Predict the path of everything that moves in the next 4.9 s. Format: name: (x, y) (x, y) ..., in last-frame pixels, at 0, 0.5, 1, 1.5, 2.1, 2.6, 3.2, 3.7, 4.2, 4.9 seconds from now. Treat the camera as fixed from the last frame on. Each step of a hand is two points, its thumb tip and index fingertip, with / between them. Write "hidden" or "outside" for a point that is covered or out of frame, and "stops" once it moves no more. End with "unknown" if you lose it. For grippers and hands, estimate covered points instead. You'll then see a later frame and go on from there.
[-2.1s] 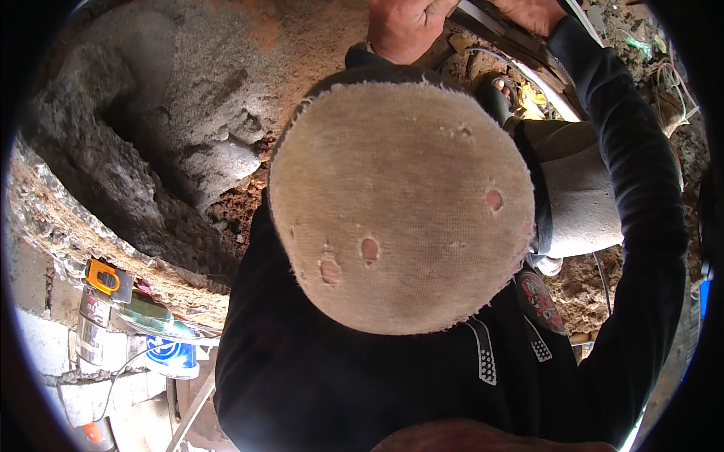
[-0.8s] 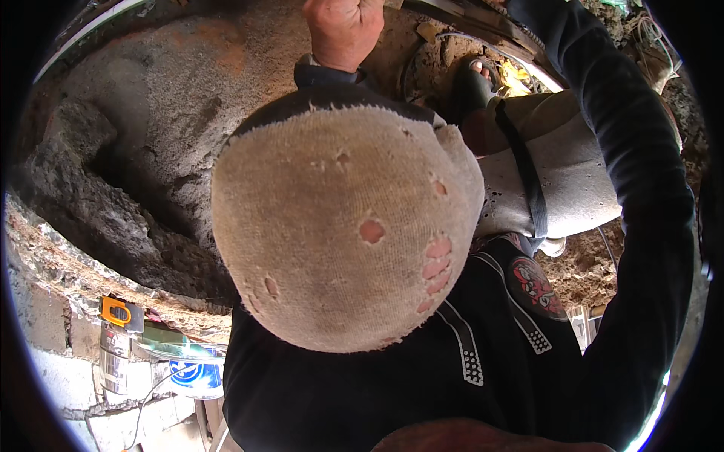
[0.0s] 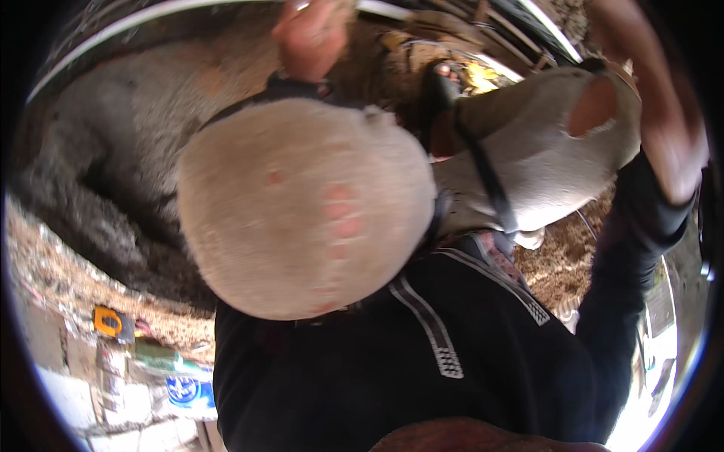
short wooden slat: outside outside outside outside outside outside outside outside (348, 14) outside
claw hammer: hidden hidden hidden hidden (465, 9) hidden hidden (448, 16) (437, 47) (429, 54)
left hand: (355, 1)/outside (316, 9)/(325, 5) (327, 14)/(338, 7) outside outside outside (361, 2)/outside (354, 0)/outside (343, 11)/outside (347, 22)/outside
right hand: (607, 22)/(593, 8) (471, 145)/(474, 139) (458, 131)/(458, 129) (554, 162)/(546, 154) (462, 86)/(443, 100) (434, 82)/(424, 96) (436, 82)/(428, 103) (439, 69)/(428, 98) (442, 68)/(430, 107) (438, 71)/(425, 107)

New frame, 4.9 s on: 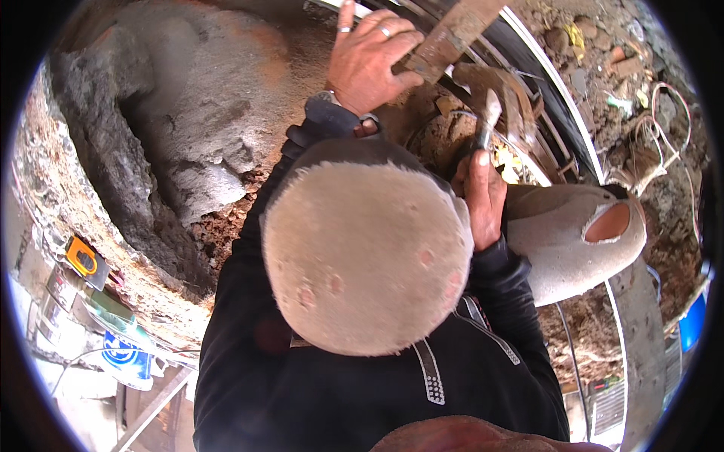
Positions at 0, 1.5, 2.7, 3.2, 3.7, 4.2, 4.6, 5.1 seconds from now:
short wooden slat: (456, 35) (466, 34) (446, 56) (460, 37) (468, 24) stops
claw hammer: (484, 133) (520, 120) (497, 148) (529, 139) (523, 102) (529, 106) (500, 75) (500, 89)
left hand: (425, 77)/(420, 35) (428, 68)/(423, 40) (426, 68)/(425, 37) (428, 64)/(421, 40) stops
right hand: (487, 151)/(462, 178) (504, 152)/(472, 172) (487, 163)/(466, 181) (466, 158)/(460, 176) (458, 152)/(458, 170) (452, 146)/(453, 166) stops

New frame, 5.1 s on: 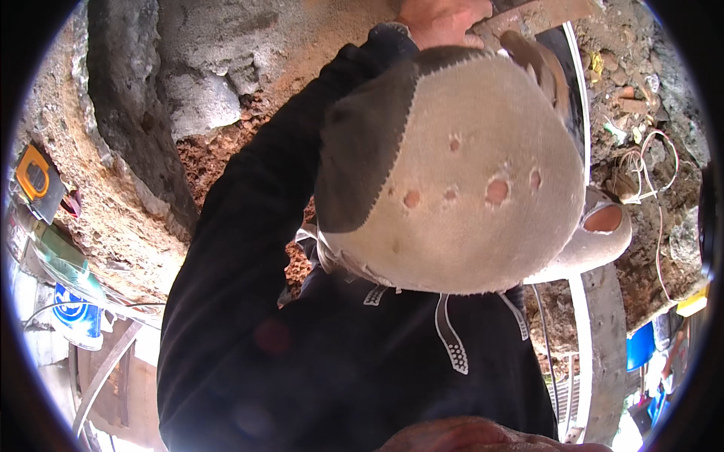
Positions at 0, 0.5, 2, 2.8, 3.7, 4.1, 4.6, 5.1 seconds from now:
claw hammer: (547, 81) (552, 90) (450, 266) (484, 307) (62, 119) (66, 144) stops
yellow and black tape measure: (38, 181) (38, 181) (38, 181) (38, 181) outside (441, 436) (483, 382) (395, 300)
left hand: (486, 37)/(486, 13) (486, 35)/(489, 12) (464, 38)/(470, 3) (150, 289)/(128, 263) outside/(209, 360) (430, 418)/(445, 359) (467, 334)/(442, 294) (336, 220)/(333, 216)
right hand: (498, 114)/(484, 133) (501, 121)/(485, 139) (419, 291)/(415, 298) (460, 313)/(459, 305) (193, 231)/(187, 127) (469, 396)/(459, 360) (600, 323)/(604, 307) (652, 125)/(636, 103)

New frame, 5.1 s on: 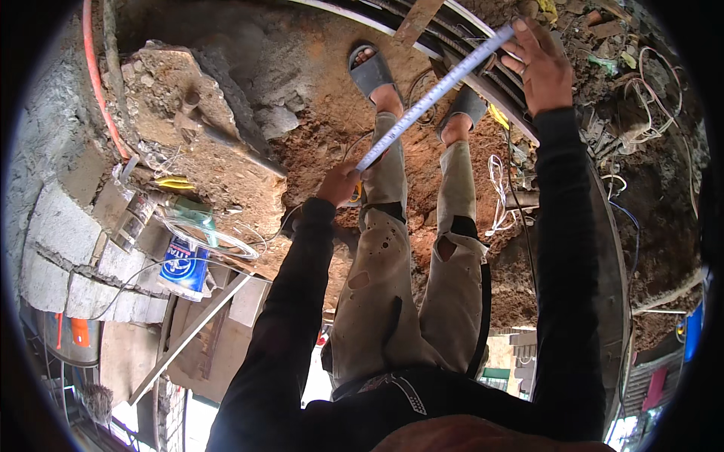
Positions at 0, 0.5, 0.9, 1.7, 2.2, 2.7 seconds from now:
yellow and black tape measure: (352, 184) (356, 166) (360, 160) (373, 136) (379, 125) (380, 130)
left hand: (358, 171)/(359, 171) (364, 151)/(367, 156) (368, 143)/(370, 149) (377, 121)/(381, 127) (385, 110)/(388, 116) (386, 117)/(387, 122)
right hand: (524, 36)/(518, 27) (448, 240)/(461, 218) (448, 233)/(459, 212) (452, 229)/(463, 210) (456, 228)/(467, 209) (460, 224)/(471, 204)

